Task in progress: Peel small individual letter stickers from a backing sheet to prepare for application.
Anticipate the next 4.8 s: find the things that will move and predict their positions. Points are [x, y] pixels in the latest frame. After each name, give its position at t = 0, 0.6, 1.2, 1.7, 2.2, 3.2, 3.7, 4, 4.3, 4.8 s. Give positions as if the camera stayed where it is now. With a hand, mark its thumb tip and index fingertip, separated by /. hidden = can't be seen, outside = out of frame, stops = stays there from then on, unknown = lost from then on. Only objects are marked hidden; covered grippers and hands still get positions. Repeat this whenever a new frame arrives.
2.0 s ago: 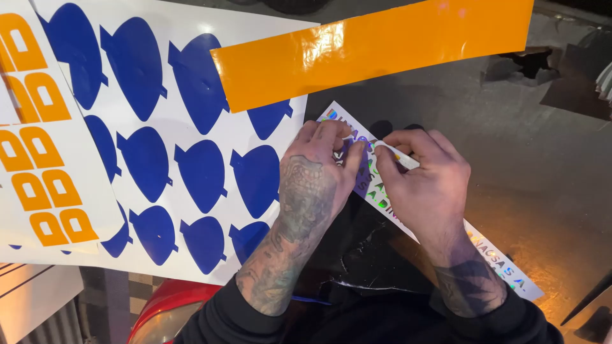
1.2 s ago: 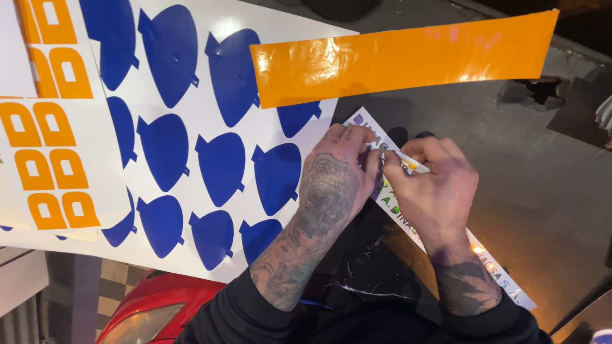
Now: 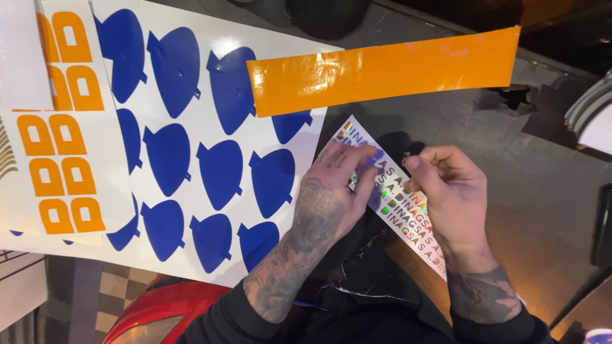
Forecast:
white and yellow craft knife: [423, 167] [434, 205] [431, 203] [489, 205] [491, 244] [506, 182] [513, 158] [518, 167] [456, 212] [430, 246]
small holographic vinyl scrap: hidden [419, 178] [420, 186] [421, 195] [428, 219] [459, 164] [465, 157] [467, 154] [459, 147] [459, 147]
left hand: [372, 171]/[372, 153] [418, 195]/[422, 184] [420, 202]/[427, 196] [432, 217]/[432, 207] [445, 247]/[434, 240] [425, 234]/[409, 189] [403, 230]/[391, 194] [399, 236]/[396, 192] [393, 249]/[414, 198] [398, 250]/[414, 238]
right hand: [413, 162]/[416, 160] [438, 183]/[437, 181] [443, 191]/[435, 186] [466, 210]/[468, 192] [456, 244]/[459, 233] [483, 173]/[479, 170] [485, 164]/[535, 162] [485, 169]/[521, 173] [440, 218]/[429, 213] [427, 252]/[409, 243]

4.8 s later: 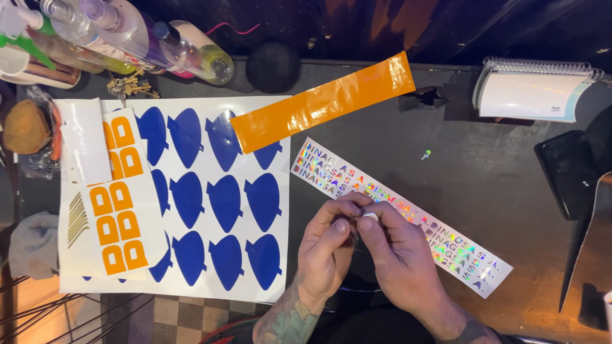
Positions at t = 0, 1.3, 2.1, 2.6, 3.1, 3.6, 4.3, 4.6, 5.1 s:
white strip with holographic letters: [396, 214] [396, 214] [396, 214] [383, 191] [380, 183] [383, 180] stops
white and yellow craft knife: [369, 219] [368, 222] [379, 226] [381, 178] [342, 151] [337, 149] stops
left hand: [343, 226]/[353, 214] [345, 239]/[359, 223] [323, 204]/[321, 188] [336, 211]/[321, 169] [334, 200]/[321, 163] [335, 195]/[321, 162] stops
right hand: [365, 222]/[356, 222] [363, 231]/[359, 238] [370, 234]/[366, 232] [369, 178]/[378, 166] [341, 156]/[339, 145] stops

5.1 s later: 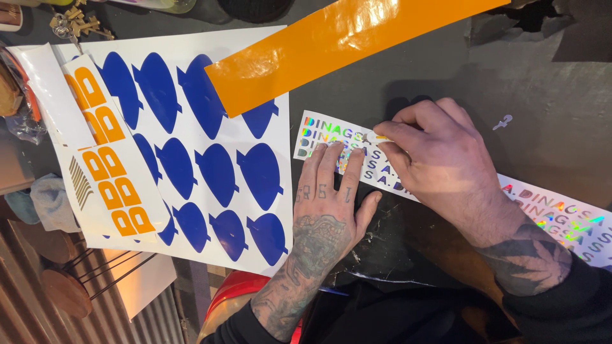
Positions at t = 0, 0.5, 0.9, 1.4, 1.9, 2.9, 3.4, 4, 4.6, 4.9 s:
white strip with holographic letters: [457, 187] [457, 187] [457, 187] [417, 186] [437, 201] [466, 265] [452, 254] stops
white and yellow craft knife: [384, 139] [387, 138] [496, 163] [598, 236] outside [341, 202] [334, 205] [335, 205] [336, 214] [336, 211]
left hand: [377, 195]/[358, 149] [390, 189]/[356, 135] [377, 179]/[341, 134] [284, 181]/[271, 161] [279, 196]/[289, 185] [308, 196]/[300, 197] [313, 193]/[306, 201] [316, 194]/[308, 200] [311, 204]/[305, 184] [311, 201]/[305, 201]
right hand: [385, 147]/[380, 130] [388, 146]/[385, 129] [477, 169]/[495, 154] [544, 227]/outside outside [327, 204]/[333, 195] [326, 205]/[333, 195] [326, 205]/[331, 191] [324, 213]/[327, 199] [327, 213]/[330, 200]

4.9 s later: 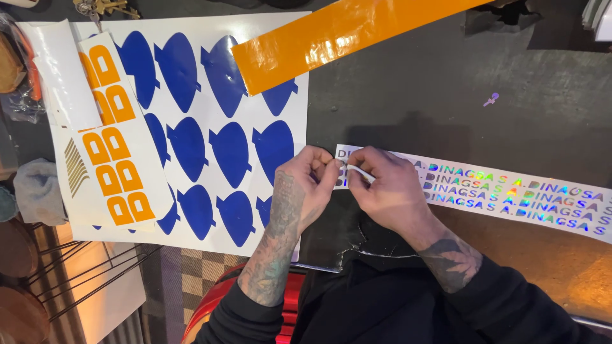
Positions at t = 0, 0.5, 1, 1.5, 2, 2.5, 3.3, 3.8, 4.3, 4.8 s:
left hand: [337, 163]/[330, 165] [339, 166]/[322, 164] [338, 166]/[321, 165] [338, 165]/[322, 163] [337, 164]/[320, 162] [332, 172]/[326, 155] [334, 175]/[328, 168] [336, 172]/[329, 169] [337, 172]/[329, 168] [327, 174]/[328, 169]
right hand: [351, 174]/[354, 163] [349, 172]/[351, 160] [349, 172]/[351, 162] [348, 174]/[348, 161] [347, 173]/[348, 159] [344, 179]/[343, 167] [348, 179]/[347, 167] [347, 181]/[345, 168] [349, 182]/[346, 169] [349, 182]/[346, 173]

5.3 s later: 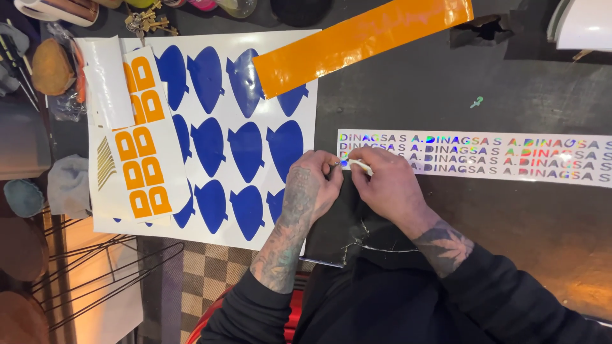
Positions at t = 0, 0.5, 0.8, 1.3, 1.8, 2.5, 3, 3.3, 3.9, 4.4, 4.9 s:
white and yellow craft knife: [361, 165] [359, 167] [359, 168] [360, 172] [398, 152] [372, 135] [372, 135] [375, 135] [371, 133] stops
left hand: [338, 167]/[333, 164] [341, 166]/[335, 164] [342, 165]/[335, 165] [340, 172]/[338, 161] [347, 152]/[345, 145] [351, 127]/[338, 132] stops
right hand: [353, 168]/[353, 157] [356, 173]/[352, 161] [356, 173]/[352, 162] [351, 174]/[347, 166] [388, 152]/[390, 139] [366, 136]/[365, 123] stops

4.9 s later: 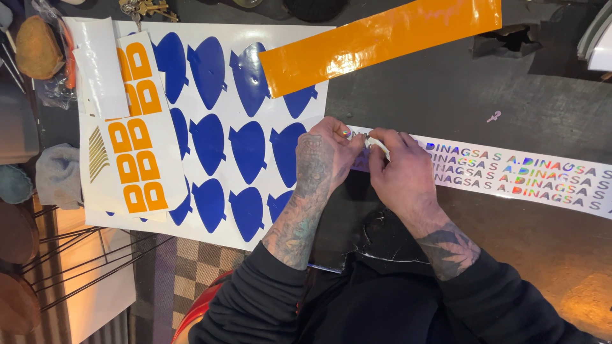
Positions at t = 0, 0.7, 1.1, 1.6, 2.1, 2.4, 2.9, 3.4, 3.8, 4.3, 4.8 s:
white and yellow craft knife: [380, 145] [383, 146] [382, 145] [382, 145] [387, 162] [386, 163] [379, 158] [377, 159] [378, 163] [383, 169] [374, 168]
left hand: [362, 137]/[345, 138] [363, 138]/[347, 138] [366, 137]/[347, 137] [365, 137]/[347, 138] [360, 158]/[359, 143] [351, 146]/[351, 143] [359, 152]/[344, 145] [364, 150]/[346, 144] [360, 152]/[345, 145] [347, 149]/[347, 144] [355, 162]/[343, 143]
right hand: [375, 148]/[375, 137] [375, 147]/[376, 135] [377, 146]/[377, 135] [377, 146]/[378, 135] [377, 166]/[372, 151] [377, 163]/[379, 148] [374, 161]/[374, 146] [375, 163]/[373, 147] [369, 163]/[368, 148] [373, 169]/[372, 155] [368, 169]/[366, 155]

